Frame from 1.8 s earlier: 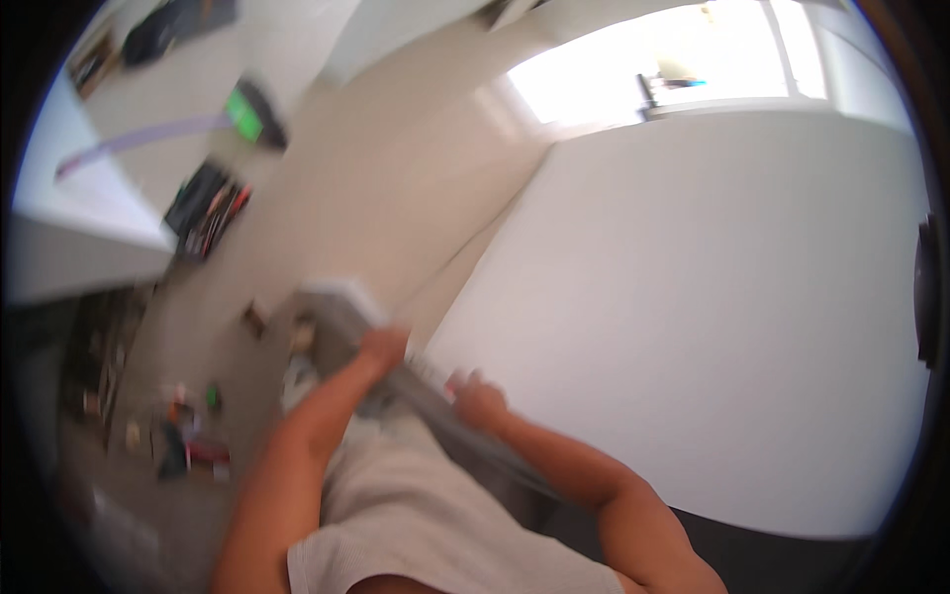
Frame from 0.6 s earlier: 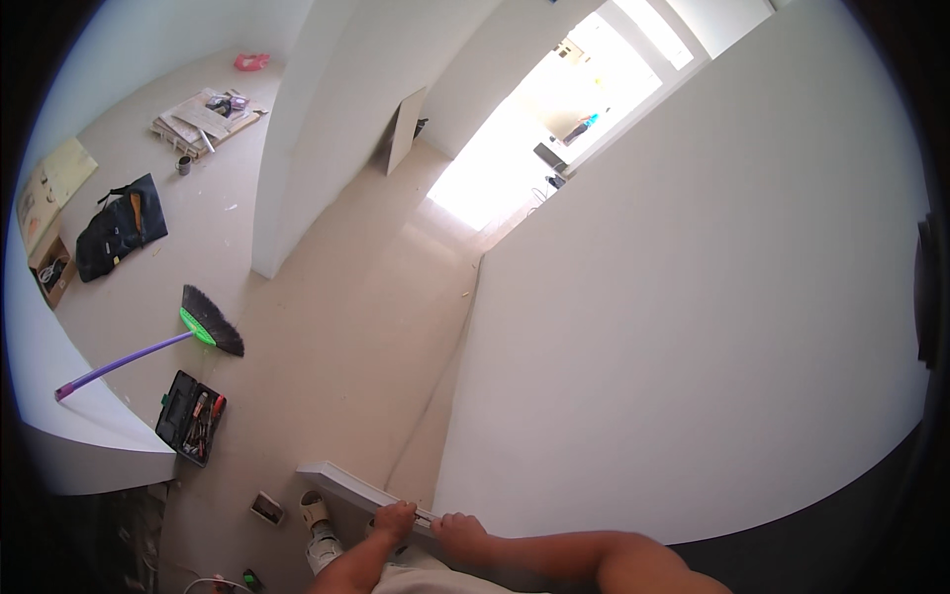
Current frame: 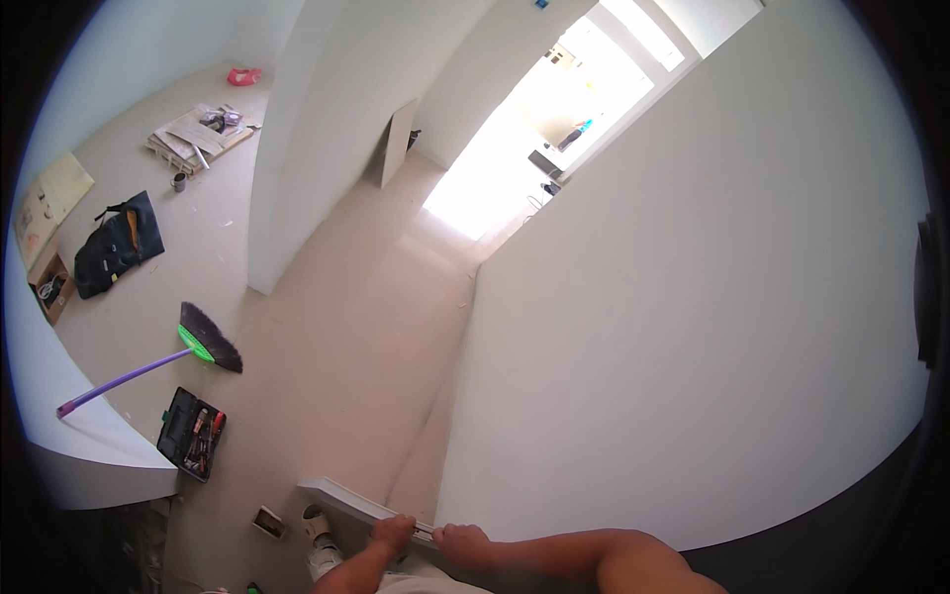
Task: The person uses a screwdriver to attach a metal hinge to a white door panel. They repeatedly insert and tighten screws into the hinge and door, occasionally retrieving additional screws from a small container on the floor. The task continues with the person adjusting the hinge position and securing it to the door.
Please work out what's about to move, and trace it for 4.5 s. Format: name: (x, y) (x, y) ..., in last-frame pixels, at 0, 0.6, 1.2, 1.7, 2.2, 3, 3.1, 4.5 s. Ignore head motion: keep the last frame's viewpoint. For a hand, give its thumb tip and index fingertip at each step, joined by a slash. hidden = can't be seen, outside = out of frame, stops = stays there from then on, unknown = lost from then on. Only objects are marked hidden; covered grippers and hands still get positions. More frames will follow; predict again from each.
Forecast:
red and black screwdriver: (432, 533) (430, 533) (453, 534) (449, 535) (447, 532) (450, 537) (451, 537) (519, 562)
white door panel: (386, 524) (387, 526) (432, 548) (433, 548) (433, 550) (438, 553) (438, 553) (448, 544)
metal hinge: (422, 535) (422, 535) (422, 535) (422, 535) (422, 535) (422, 535) (422, 535) (399, 526)
left hand: (410, 528)/(409, 529) (411, 529)/(409, 529) (408, 524)/(399, 524) (389, 512)/(381, 523) (390, 512)/(382, 523) (392, 515)/(384, 526) (391, 515)/(383, 526) (377, 513)/(362, 522)
right hand: (438, 544)/(445, 535) (439, 548)/(443, 541) (460, 541)/(460, 535) (448, 534)/(463, 538) (459, 539)/(461, 530) (459, 542)/(465, 536) (457, 542)/(466, 539) (524, 563)/(519, 571)

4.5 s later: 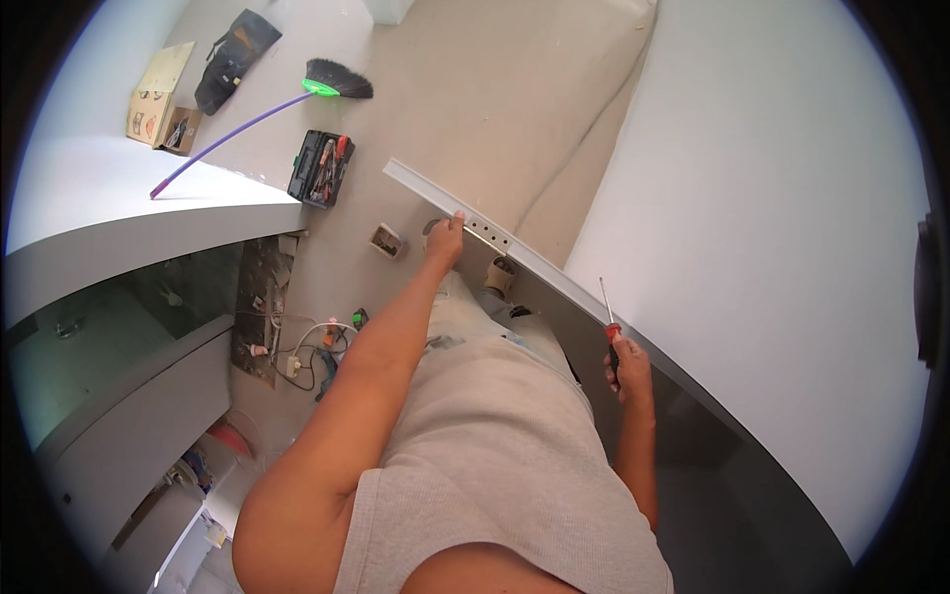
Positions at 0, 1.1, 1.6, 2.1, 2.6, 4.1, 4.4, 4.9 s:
red and black screwdriver: (613, 330) (585, 290) (531, 278) (502, 258) (503, 247) (493, 244) (501, 248) (489, 245)
white door panel: (549, 276) (542, 270) (531, 265) (529, 263) (529, 264) (531, 261) (529, 262) (544, 272)
left hand: (470, 216)/(458, 228) (492, 248)/(484, 254) (484, 254)/(478, 262) (489, 247)/(476, 262) (494, 247)/(485, 265) (505, 249)/(492, 267) stops
right hand: (617, 334)/(610, 344) (593, 304)/(605, 301) (538, 296)/(551, 290) (506, 275)/(522, 267) (513, 245)/(533, 262) (502, 266)/(503, 248) (499, 255)/(515, 252) (483, 242)/(493, 254)

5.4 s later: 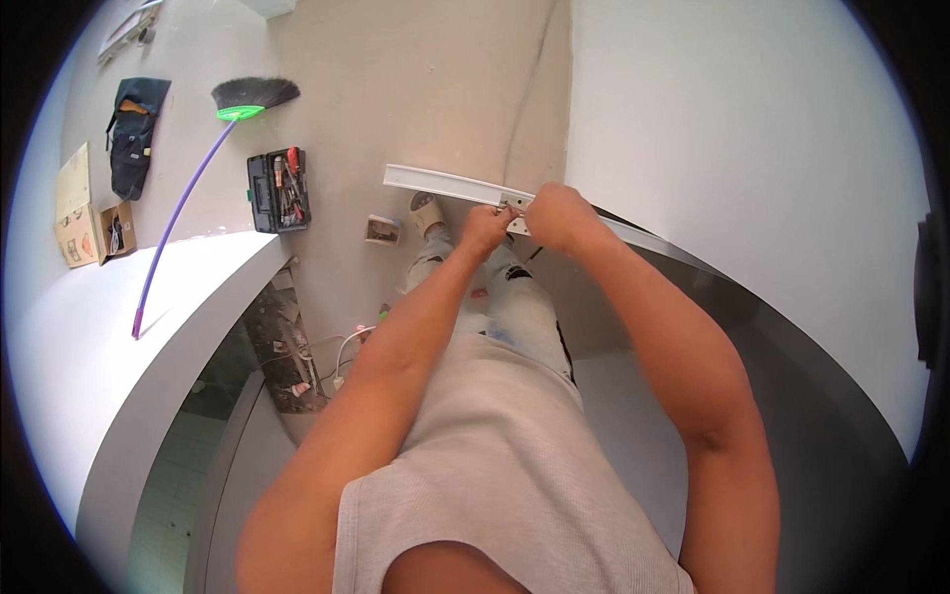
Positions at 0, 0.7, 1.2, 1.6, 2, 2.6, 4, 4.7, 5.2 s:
red and black screwdriver: (525, 215) (640, 289) (615, 262) (593, 169) (574, 148) (598, 277) (476, 320) (470, 326) (464, 327)
white door panel: (572, 220) (572, 214) (564, 213) (557, 214) (547, 210) (573, 211) (585, 140) stops
metal hinge: (515, 211) (524, 214) (528, 213) (532, 211) (536, 216) (517, 213) hidden (534, 209) (534, 209)
left hand: (515, 210)/(511, 225) (394, 168)/(388, 192) (498, 193)/(483, 206) (502, 197)/(480, 212) (506, 201)/(482, 225) (511, 206)/(489, 217) (384, 236)/(382, 236) (383, 245)/(377, 243) unknown
right hand: (538, 229)/(540, 225) (645, 300)/(631, 299) (608, 269)/(605, 260) (583, 171)/(583, 168) (561, 153)/(559, 148) (585, 281)/(593, 288) (470, 326)/(469, 330) (463, 329)/(463, 332) (459, 328)/(458, 332)

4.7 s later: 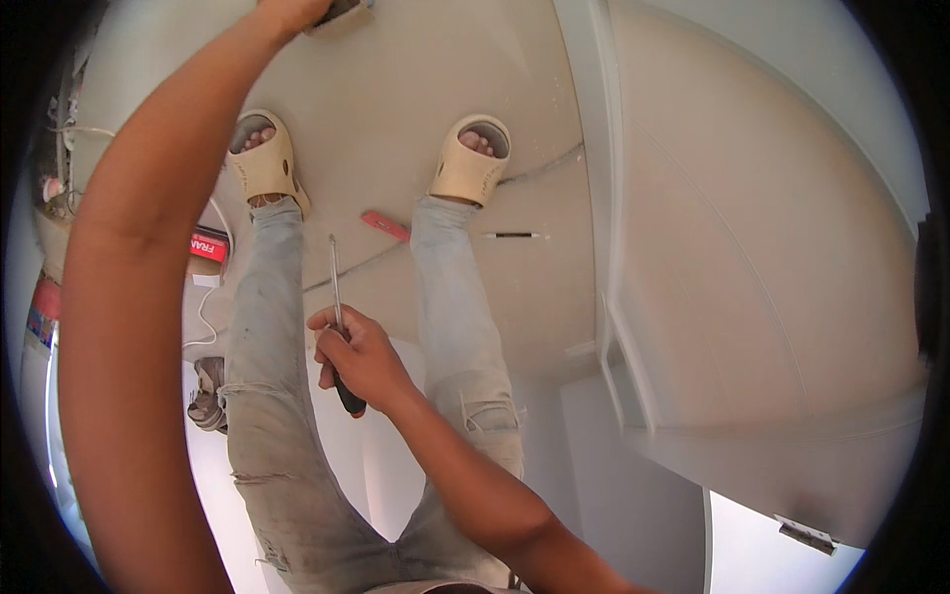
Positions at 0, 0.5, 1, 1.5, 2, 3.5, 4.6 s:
red and black screwdriver: (340, 333) (326, 326) (334, 330) (316, 324) (315, 314) (421, 280) (399, 292)
right hand: (323, 336)/(315, 329) (315, 328)/(306, 327) (317, 333)/(309, 330) (304, 314)/(300, 318) (301, 311)/(298, 310) (395, 270)/(390, 265) (381, 273)/(373, 275)

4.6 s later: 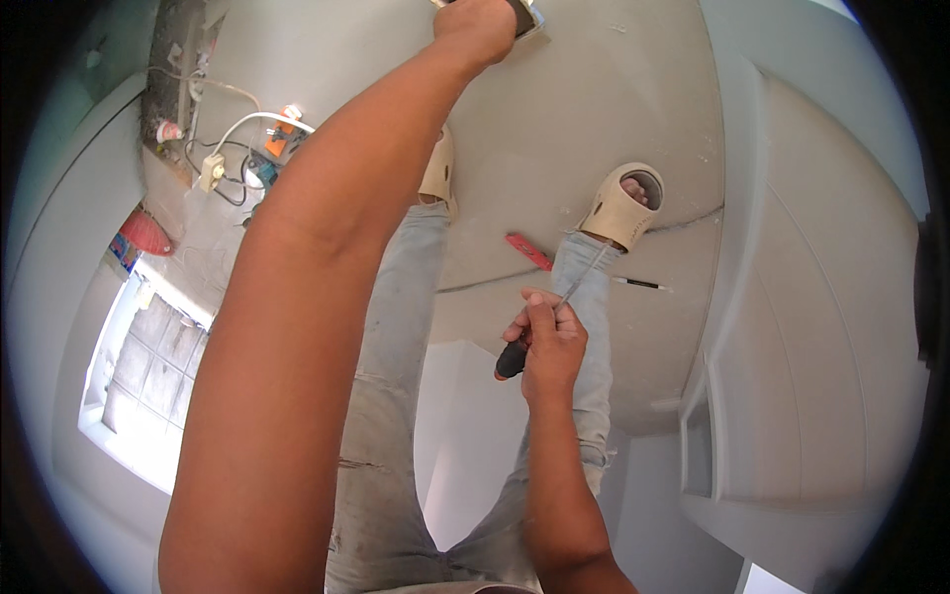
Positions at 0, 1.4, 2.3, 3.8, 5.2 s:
red and black screwdriver: (546, 318) (542, 309) (528, 322) outside hidden
small orange box: (281, 135) hidden (473, 251) (723, 237) (723, 237)
left hand: (491, 25)/(483, 32) (305, 118)/(292, 118) (463, 162)/(474, 188) outside unknown
right hand: (534, 297)/(523, 296) (533, 291)/(521, 297) (518, 295)/(515, 274) outside unknown

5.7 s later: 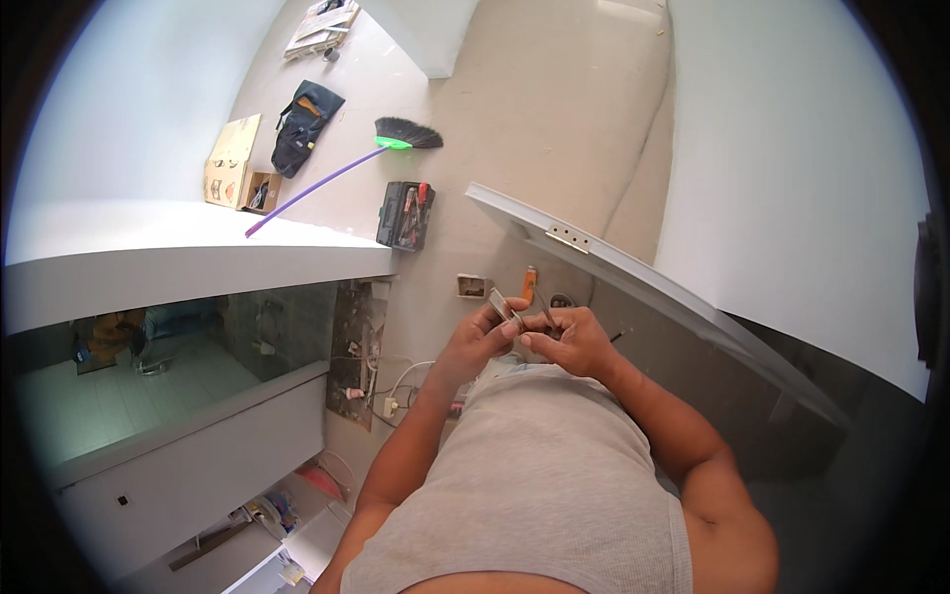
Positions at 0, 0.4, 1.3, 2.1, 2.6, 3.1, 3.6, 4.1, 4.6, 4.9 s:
red and black screwdriver: (557, 330) (547, 341) (566, 315) (577, 279) (549, 300) (541, 291) (551, 319) (539, 321) (534, 312) (533, 308)
metal hinge: (508, 315) (494, 323) (504, 301) (511, 335) (510, 355) (510, 343) (481, 304) (473, 303) (468, 298) (467, 297)
left hand: (513, 325)/(522, 306) (492, 337)/(509, 308) (487, 309)/(500, 309) (505, 339)/(510, 339) (507, 353)/(517, 353) (502, 336)/(516, 338) (473, 303)/(481, 309) (467, 305)/(474, 310) (464, 304)/(465, 315) (466, 302)/(466, 314)
right hand: (527, 341)/(518, 331) (516, 341)/(516, 334) (542, 304)/(534, 319) (538, 289)/(534, 288) (533, 316)/(534, 320) (523, 303)/(529, 314) (528, 307)/(520, 319) (514, 308)/(511, 317) (509, 296)/(507, 303) (507, 294)/(506, 303)

